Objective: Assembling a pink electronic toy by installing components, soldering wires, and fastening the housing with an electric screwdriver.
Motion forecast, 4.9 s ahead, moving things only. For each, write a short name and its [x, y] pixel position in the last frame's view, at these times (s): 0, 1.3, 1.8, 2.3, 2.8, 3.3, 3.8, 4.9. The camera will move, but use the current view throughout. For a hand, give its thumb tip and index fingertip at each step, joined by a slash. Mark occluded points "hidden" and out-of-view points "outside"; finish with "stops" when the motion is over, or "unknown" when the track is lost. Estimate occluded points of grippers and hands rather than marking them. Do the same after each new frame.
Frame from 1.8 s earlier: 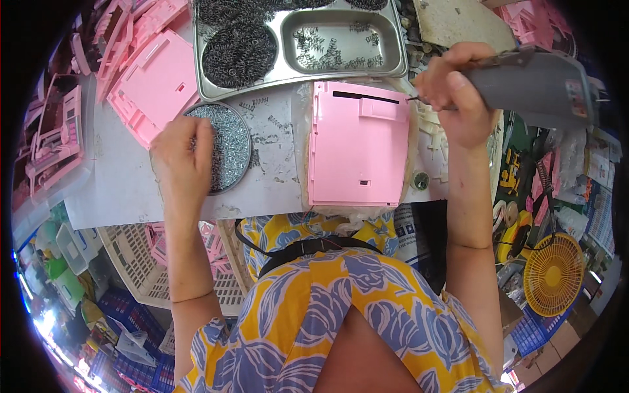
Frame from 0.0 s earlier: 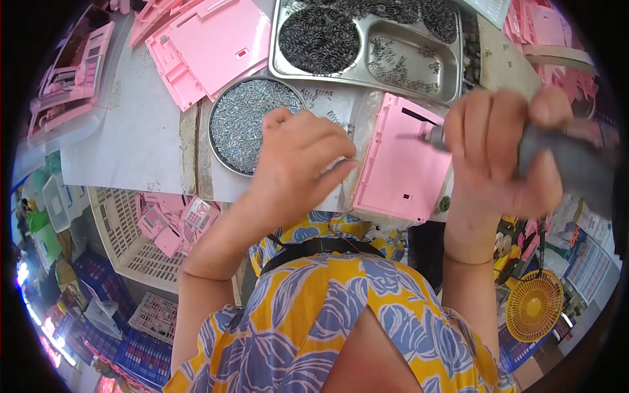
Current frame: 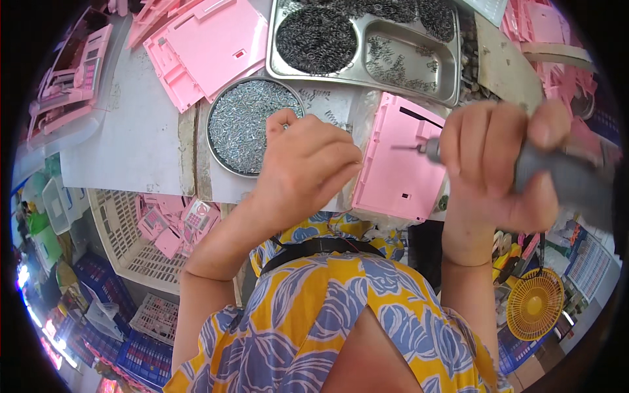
gray electric screwdriver: [545, 171] [515, 212] [460, 288] [460, 308] [577, 303] [586, 202] hidden hidden
closed pink toy housing: [401, 160] [401, 160] [401, 160] [425, 152] [198, 221] hidden hidden hidden
open pink toy housing with circuit board: hidden hidden hidden hidden hidden hidden outside [402, 161]
left hand: [348, 162]/[352, 154] [364, 167]/[366, 162] [311, 162]/[323, 127] [421, 134]/[427, 120] [183, 206]/[163, 179] unknown
right hand: [541, 191]/[539, 128] [480, 219]/[479, 153] [405, 266]/[413, 229] [389, 269]/[401, 249] [559, 312]/[574, 278] [562, 201]/[554, 136] [509, 187]/[446, 143] [428, 204]/[442, 197]

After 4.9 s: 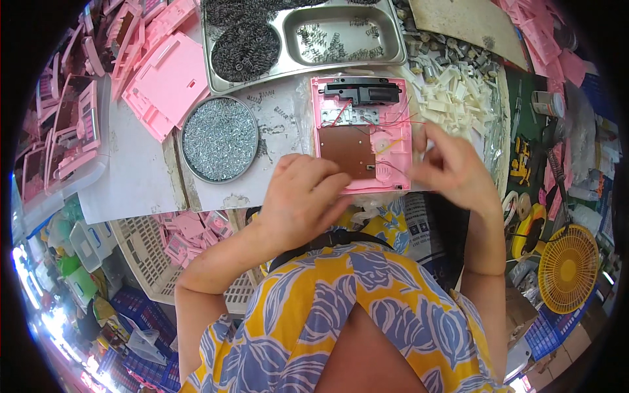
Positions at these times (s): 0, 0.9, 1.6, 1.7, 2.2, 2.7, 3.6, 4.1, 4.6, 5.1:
small round black speaker: hidden hidden hidden hidden outside outside [383, 171] stops
white plastic latch: hidden hidden hidden hidden hidden hidden hidden hidden [464, 92] [373, 47]
left hand: [345, 200]/[351, 183] [311, 198]/[304, 199] [326, 205]/[329, 192] [328, 203]/[331, 193] [331, 205]/[333, 195] [326, 202]/[328, 191] [325, 204]/[327, 192] [332, 33]/[321, 27] [328, 7]/[319, 7] [332, 55]/[329, 44]
right hand: [403, 173]/[421, 163] [366, 208]/[361, 186] [388, 167]/[387, 153] [430, 91]/[430, 80] outside [467, 41]/[465, 27] [428, 142]/[428, 127] [448, 108]/[455, 96] [461, 102]/[464, 88] [382, 59]/[363, 41]

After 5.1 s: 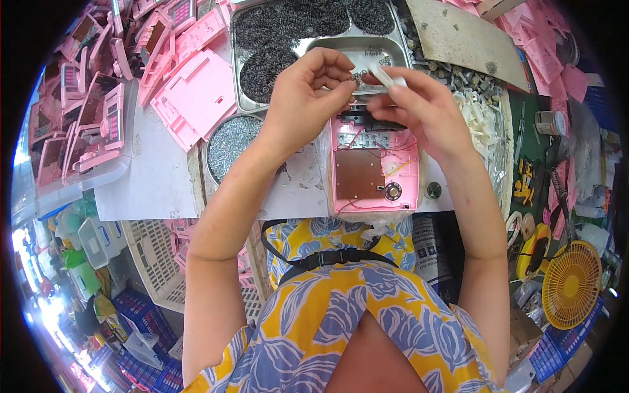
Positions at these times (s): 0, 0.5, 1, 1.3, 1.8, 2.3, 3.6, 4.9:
white plastic latch: [385, 78] [359, 59] [346, 93] [364, 77] [373, 139] [475, 184] [403, 169] [401, 169]
small metal coil spring: [358, 78] [343, 76] [338, 75] [335, 75] [356, 137] [460, 173] hidden [386, 169]
left hand: [349, 84]/[347, 74] [337, 71]/[340, 70] [329, 52]/[325, 85] [332, 60]/[343, 72] [351, 132]/[359, 139] [392, 175]/[381, 170] [373, 201]/[384, 190] [450, 73]/[445, 65]
right hand: [394, 89]/[377, 71] [367, 71]/[353, 58] [363, 100]/[348, 80] [376, 86]/[366, 65] [394, 153]/[382, 126] [471, 196]/[474, 175] [428, 170]/[427, 153] [466, 163]/[462, 132]

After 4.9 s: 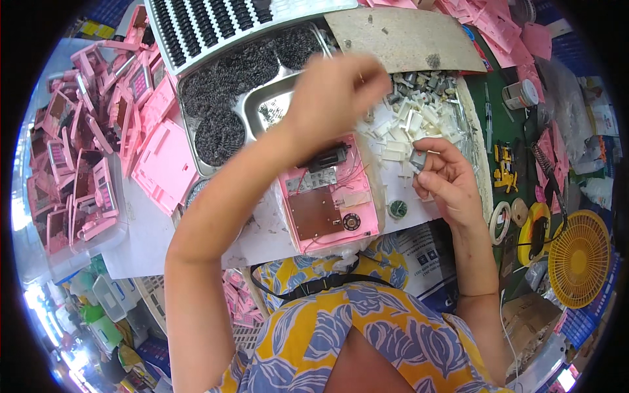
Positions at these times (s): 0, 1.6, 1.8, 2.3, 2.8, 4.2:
small gray metal solenoid: [418, 159] [379, 225] [366, 226] [355, 239] [355, 236] [353, 172]
left hand: [380, 87]/[376, 80] [350, 242]/[347, 217] [349, 242]/[343, 215] [346, 243]/[342, 233] [341, 238]/[339, 232] [318, 180]/[312, 173]
right hand: [417, 177]/[409, 145] [378, 240]/[374, 205] [366, 242]/[358, 209] [361, 247]/[357, 226] [359, 246]/[357, 233] [362, 176]/[361, 163]

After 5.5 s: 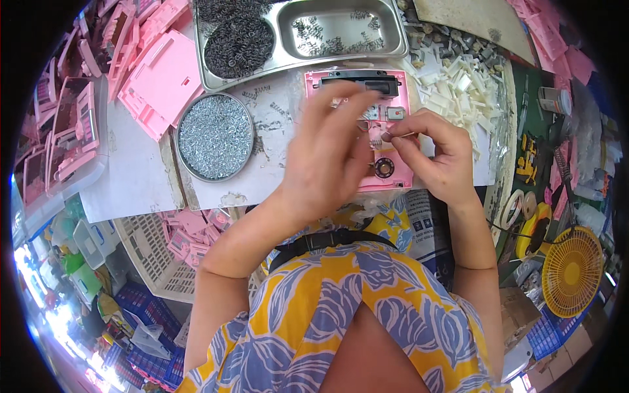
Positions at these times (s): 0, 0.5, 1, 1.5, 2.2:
black soldering iron: [565, 177] [565, 177] [564, 230] [476, 179] [460, 175]
left hand: [365, 134]/[371, 97] [380, 122]/[380, 120] [383, 126]/[383, 117] [386, 120]/[386, 116] [387, 121]/[387, 114]
right hand: [396, 143]/[394, 133] [540, 174]/[545, 170] [568, 226]/[568, 220] [467, 176]/[475, 167] [442, 177]/[456, 166]

